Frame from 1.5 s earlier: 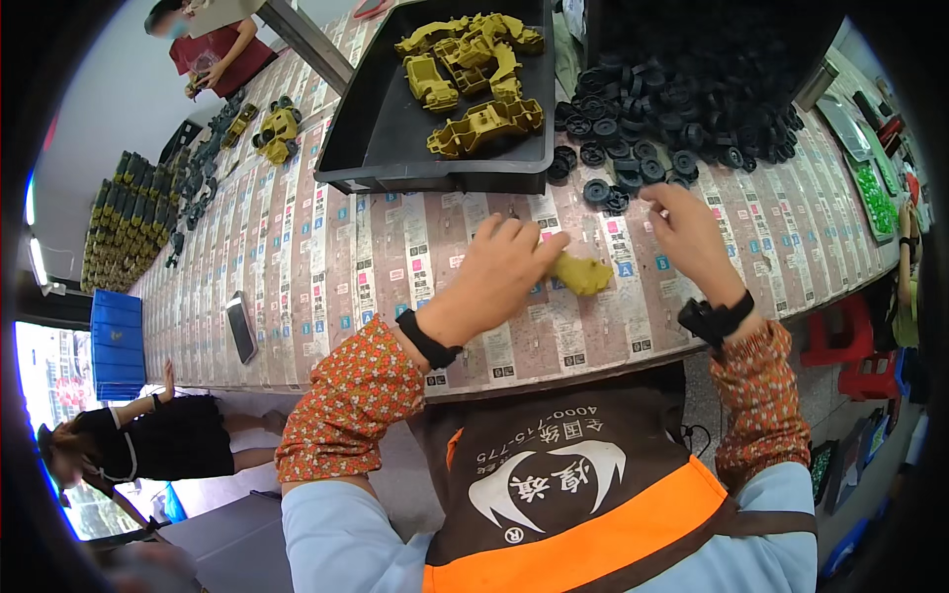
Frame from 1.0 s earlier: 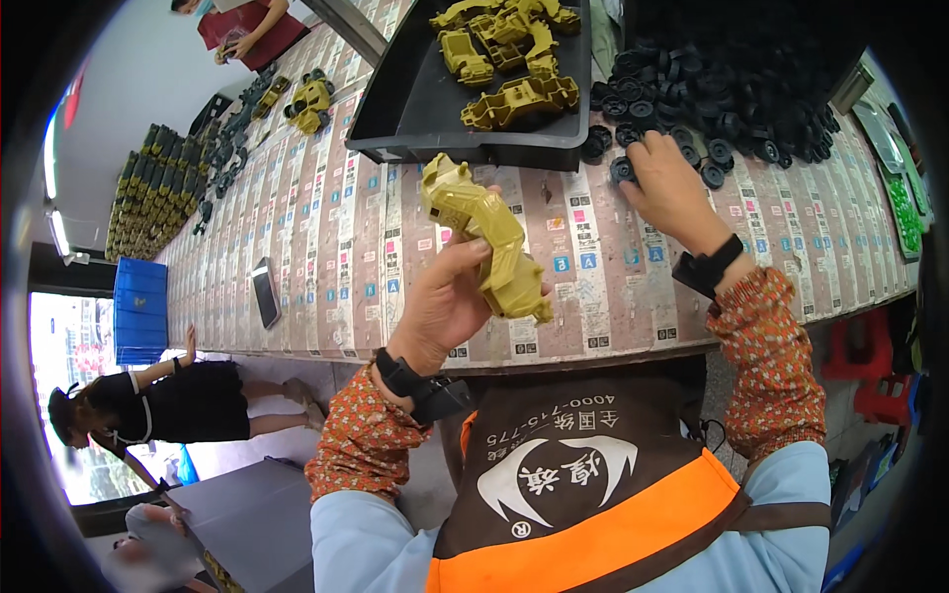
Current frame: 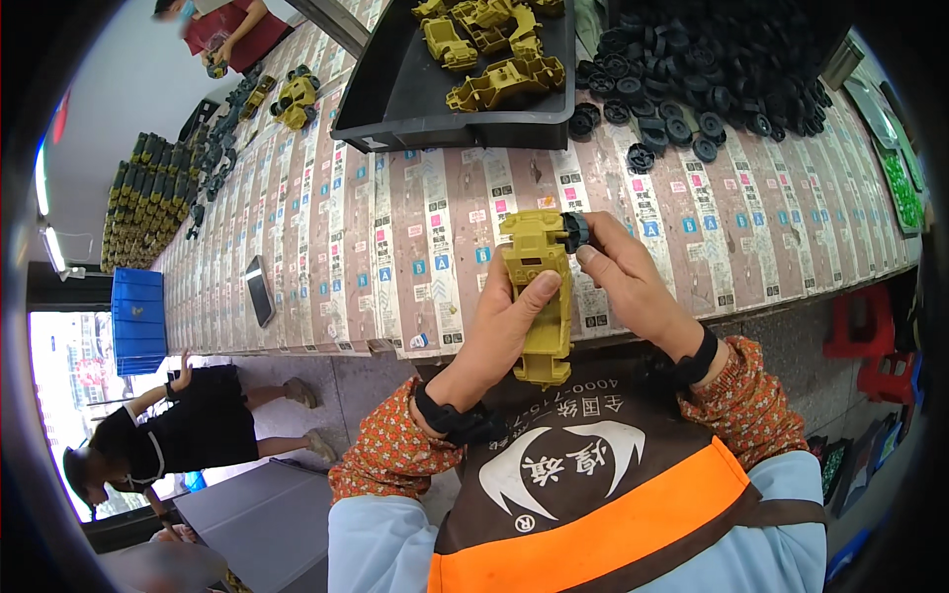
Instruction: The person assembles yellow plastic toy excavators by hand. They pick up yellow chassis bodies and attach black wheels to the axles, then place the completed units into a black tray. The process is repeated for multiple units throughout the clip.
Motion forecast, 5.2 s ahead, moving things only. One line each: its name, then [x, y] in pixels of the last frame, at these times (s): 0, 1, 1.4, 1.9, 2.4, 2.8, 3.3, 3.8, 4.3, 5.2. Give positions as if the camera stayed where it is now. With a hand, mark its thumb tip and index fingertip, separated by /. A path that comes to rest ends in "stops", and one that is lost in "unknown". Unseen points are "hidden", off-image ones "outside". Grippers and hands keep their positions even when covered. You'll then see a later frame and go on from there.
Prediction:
yellow toy chassis: [540, 294] [518, 276] [503, 271] [498, 260] [507, 263] [563, 301] [508, 243] [505, 262] [535, 276] [545, 286]
black toy wheel: [574, 231] [533, 206] [499, 200] [484, 192] [507, 202] [528, 244] [554, 299] [500, 337] [520, 355] [522, 358]
black toy wheel: [641, 157] [640, 156] [642, 185] [559, 281] [566, 307] [511, 276] [434, 236] [465, 211] [505, 221] [522, 234]
black toy wheel: hidden hidden hidden hidden hidden hidden [612, 123] [582, 184] [565, 223] [568, 235]
left hand: [550, 271]/[539, 245] [528, 252]/[525, 236] [491, 242]/[508, 235] [496, 238]/[485, 219] [526, 253]/[495, 224] [559, 274]/[556, 231] [447, 223]/[468, 193] [492, 229]/[499, 203] [533, 244]/[529, 213] [551, 258]/[523, 211]
right hand: [581, 251]/[570, 228] [657, 154]/[640, 136] [652, 193]/[646, 185] [571, 293]/[557, 263] [580, 329]/[550, 286] [602, 273]/[580, 223] [604, 143]/[606, 125] [584, 185]/[587, 175] [570, 237]/[558, 209] [582, 226]/[567, 228]

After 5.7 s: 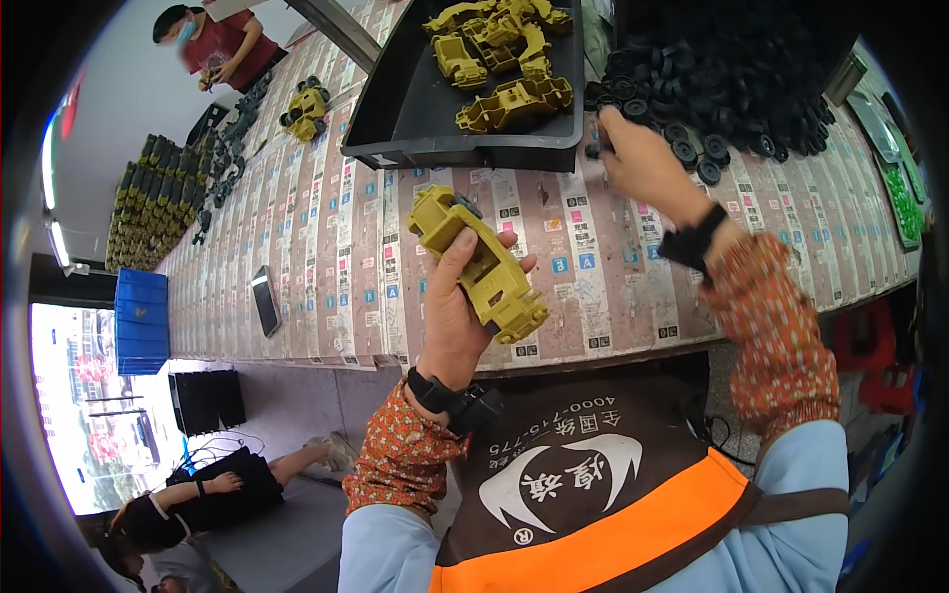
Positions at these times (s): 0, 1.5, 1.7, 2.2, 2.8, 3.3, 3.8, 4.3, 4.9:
yellow toy chassis: [479, 264] [479, 270] [470, 277] [322, 187] [281, 150] stops
yellow toy chassis: [458, 62] [458, 62] [458, 62] [458, 62] [468, 60] [445, 57] [437, 167] [524, 272] [543, 284]
black toy wheel: [598, 141] [544, 298] [540, 313] hidden hidden hidden hidden hidden hidden
black toy wheel: hidden hidden hidden hidden hidden [696, 170] [649, 180] [577, 206] [580, 254]
left hand: [471, 237]/[473, 224] [499, 263]/[441, 219] [489, 266]/[439, 228] [289, 170]/[302, 169] [489, 56]/[437, 39] [426, 67]/[441, 55] [388, 167]/[467, 152] [501, 233]/[544, 221] [557, 307]/[569, 288]
right hand: [605, 153]/[605, 133] [573, 318]/[558, 301] [566, 326]/[544, 311] [597, 277]/[577, 269] [689, 277]/[674, 266] [696, 184]/[696, 171] [651, 198]/[648, 163] [589, 229]/[573, 178] [579, 261]/[577, 235]

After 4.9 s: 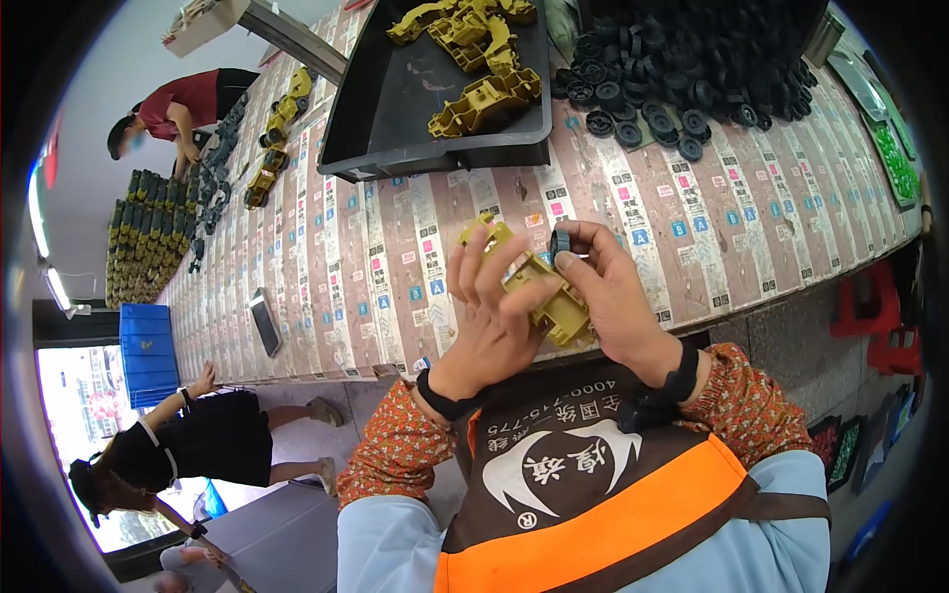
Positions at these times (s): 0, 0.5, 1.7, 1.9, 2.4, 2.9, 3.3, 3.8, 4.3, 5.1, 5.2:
yellow toy chassis: [526, 282] [515, 305] [545, 323] [547, 335] [484, 275] [482, 264] [477, 265] [484, 265] [542, 296] [486, 261] [484, 263]
black toy wheel: [560, 248] [530, 275] [549, 269] [560, 275] [486, 211] [476, 194] [464, 197] [481, 203] hidden hidden hidden
black toy wheel: hidden [625, 138] [625, 138] [625, 138] [631, 139] [542, 296] [546, 292] [536, 298] hidden hidden hidden
left hand: [544, 302]/[551, 285] [473, 253]/[502, 231] [548, 290]/[507, 246] [555, 298]/[521, 247] [459, 243]/[492, 232] [480, 241]/[476, 220] [482, 246]/[465, 224] [493, 252]/[454, 224] [562, 284]/[546, 236] [462, 237]/[497, 223] [463, 238]/[496, 227]
right hand: [560, 256]/[557, 229] [538, 299]/[534, 251] [577, 309]/[552, 246] [592, 294]/[555, 252] [632, 146]/[626, 120] [562, 309]/[542, 276] [566, 300]/[546, 272] [572, 338]/[543, 277] [604, 261]/[582, 214] [611, 118]/[601, 109] [610, 117]/[598, 108]

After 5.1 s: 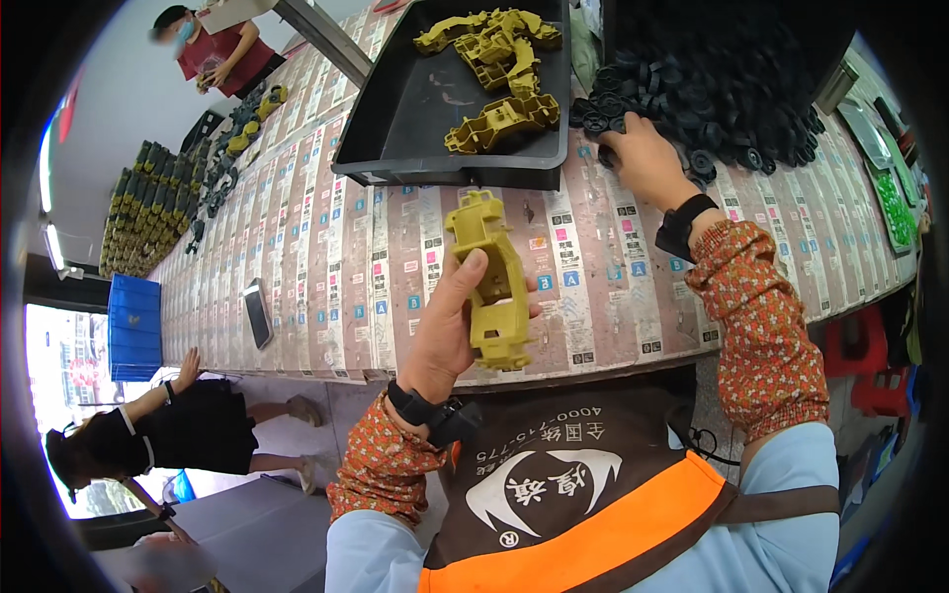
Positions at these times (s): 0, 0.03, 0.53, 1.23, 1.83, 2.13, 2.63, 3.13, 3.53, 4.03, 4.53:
yellow toy chassis: [491, 279] [489, 281] [517, 293] [540, 309] [542, 301] [512, 284] [502, 284] [498, 280] [499, 283] [440, 287] [303, 158]
black toy wheel: hidden hidden [490, 254] [519, 273] [537, 254] hidden hidden hidden [459, 273] [366, 265] hidden
black toy wheel: [609, 154] [607, 156] [557, 231] [571, 276] [571, 255] [524, 232] [505, 229] [498, 226] [507, 238] [425, 238] hidden
black toy wheel: hidden hidden [695, 188] [695, 188] [695, 188] [697, 193] [700, 198] [574, 318] [558, 321] hidden hidden
left hand: [470, 253]/[503, 244] [471, 255]/[502, 247] [532, 279]/[507, 242] [559, 302]/[515, 239] [569, 291]/[534, 234] [519, 265]/[526, 244] [501, 262]/[510, 241] [501, 265]/[504, 237] [510, 276]/[493, 243] [433, 270]/[426, 251] [275, 163]/[284, 163]
right hand: [621, 151]/[612, 142] [620, 151]/[610, 141] [565, 235]/[559, 217] [581, 304]/[573, 273] [691, 195]/[684, 180] [706, 196]/[700, 177] [705, 204]/[698, 174] [586, 330]/[564, 294] [574, 349]/[558, 296] [550, 351]/[513, 307] [657, 304]/[635, 297]

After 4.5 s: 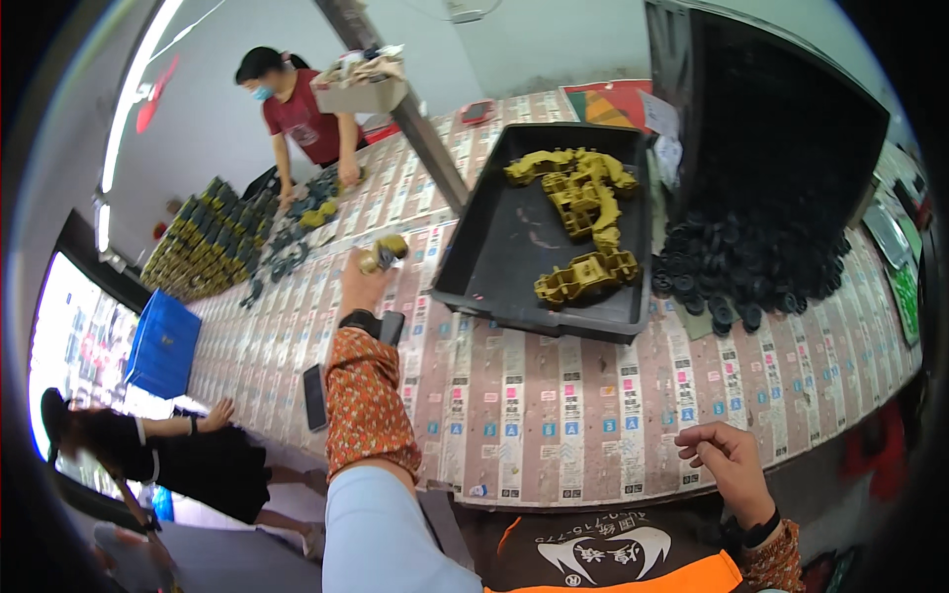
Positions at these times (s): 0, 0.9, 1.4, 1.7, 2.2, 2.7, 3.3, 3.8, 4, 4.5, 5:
yellow toy chassis: [383, 254] [376, 194] stops
yellow toy chassis: [574, 203] [591, 206] [559, 276] [572, 428] [580, 392] [563, 447] [583, 473] [596, 474] [605, 474] [588, 452] [575, 436]
yellow toy chassis: [599, 181] [612, 181] [547, 339] [550, 405] [542, 408] stops
black toy wheel: hidden [725, 319] [725, 319] [721, 311] [690, 396] [661, 428] [625, 438] [623, 448] [634, 449] [611, 410] [583, 389]
black toy wheel: hidden hidden hidden hidden [726, 340] [726, 340] [726, 340] [726, 340] [726, 340] [724, 328] [641, 465]
left hand: [360, 254]/[367, 255] [598, 207]/[573, 168] [528, 378]/[500, 266] [536, 467]/[552, 406] [597, 429]/[625, 379] [554, 417]/[575, 390] [594, 454]/[580, 418] [615, 465]/[595, 426] [628, 465]/[611, 427] [590, 421]/[597, 409] [581, 416]/[571, 393]
right hand: [702, 445]/[685, 439] [750, 436]/[739, 428] [741, 343]/[741, 319] [723, 320]/[725, 296] [690, 407]/[690, 377] [664, 441]/[655, 405] [630, 451]/[625, 412] [631, 477]/[625, 431] [642, 474]/[631, 432] [728, 317]/[734, 305] [631, 465]/[626, 441]

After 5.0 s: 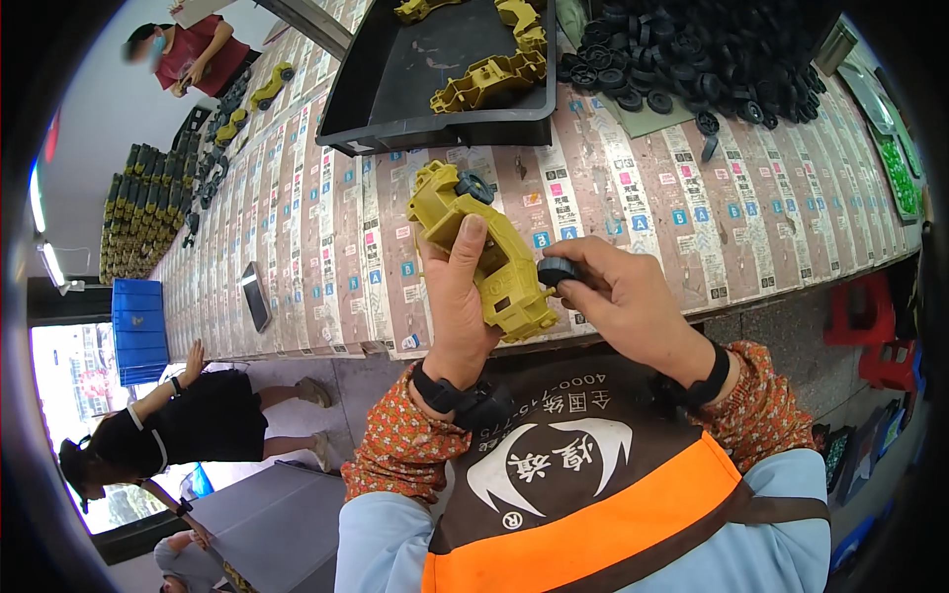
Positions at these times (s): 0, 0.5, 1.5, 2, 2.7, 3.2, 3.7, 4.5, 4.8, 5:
yellow toy chassis: [482, 252] [479, 256] [528, 307] [514, 250] [524, 290] [541, 296] [498, 264] [476, 238] [463, 246] [448, 258]
black toy wheel: [474, 188] [476, 200] [575, 270] hidden hidden hidden hidden hidden hidden hidden
black toy wheel: [558, 271] [543, 292] [527, 376] [463, 216] [487, 237] [513, 246] [478, 230] [407, 200] [396, 228] [375, 227]
black toy wheel: [709, 148] [709, 148] [626, 153] [564, 250] [552, 214] [566, 236] [512, 190] [458, 163] [443, 189] [416, 195]
black toy wheel: hidden hidden hidden hidden hidden [664, 102] [657, 100] [541, 261] [522, 282] [482, 300]
left hand: [478, 222]/[468, 201] [489, 233]/[442, 204] [535, 286]/[536, 240] [488, 258]/[504, 224] [525, 272]/[524, 249] [553, 282]/[538, 252] [494, 239]/[504, 224] [479, 227]/[467, 201] [469, 241]/[443, 213] [450, 252]/[432, 223]
right hand: [566, 285]/[554, 254] [574, 325]/[547, 279] [626, 164]/[623, 141] [570, 262]/[572, 238] [555, 233]/[548, 205] [578, 288]/[568, 217] [663, 106]/[664, 94] [561, 286]/[537, 237] [562, 326]/[521, 249] [547, 322]/[493, 270]

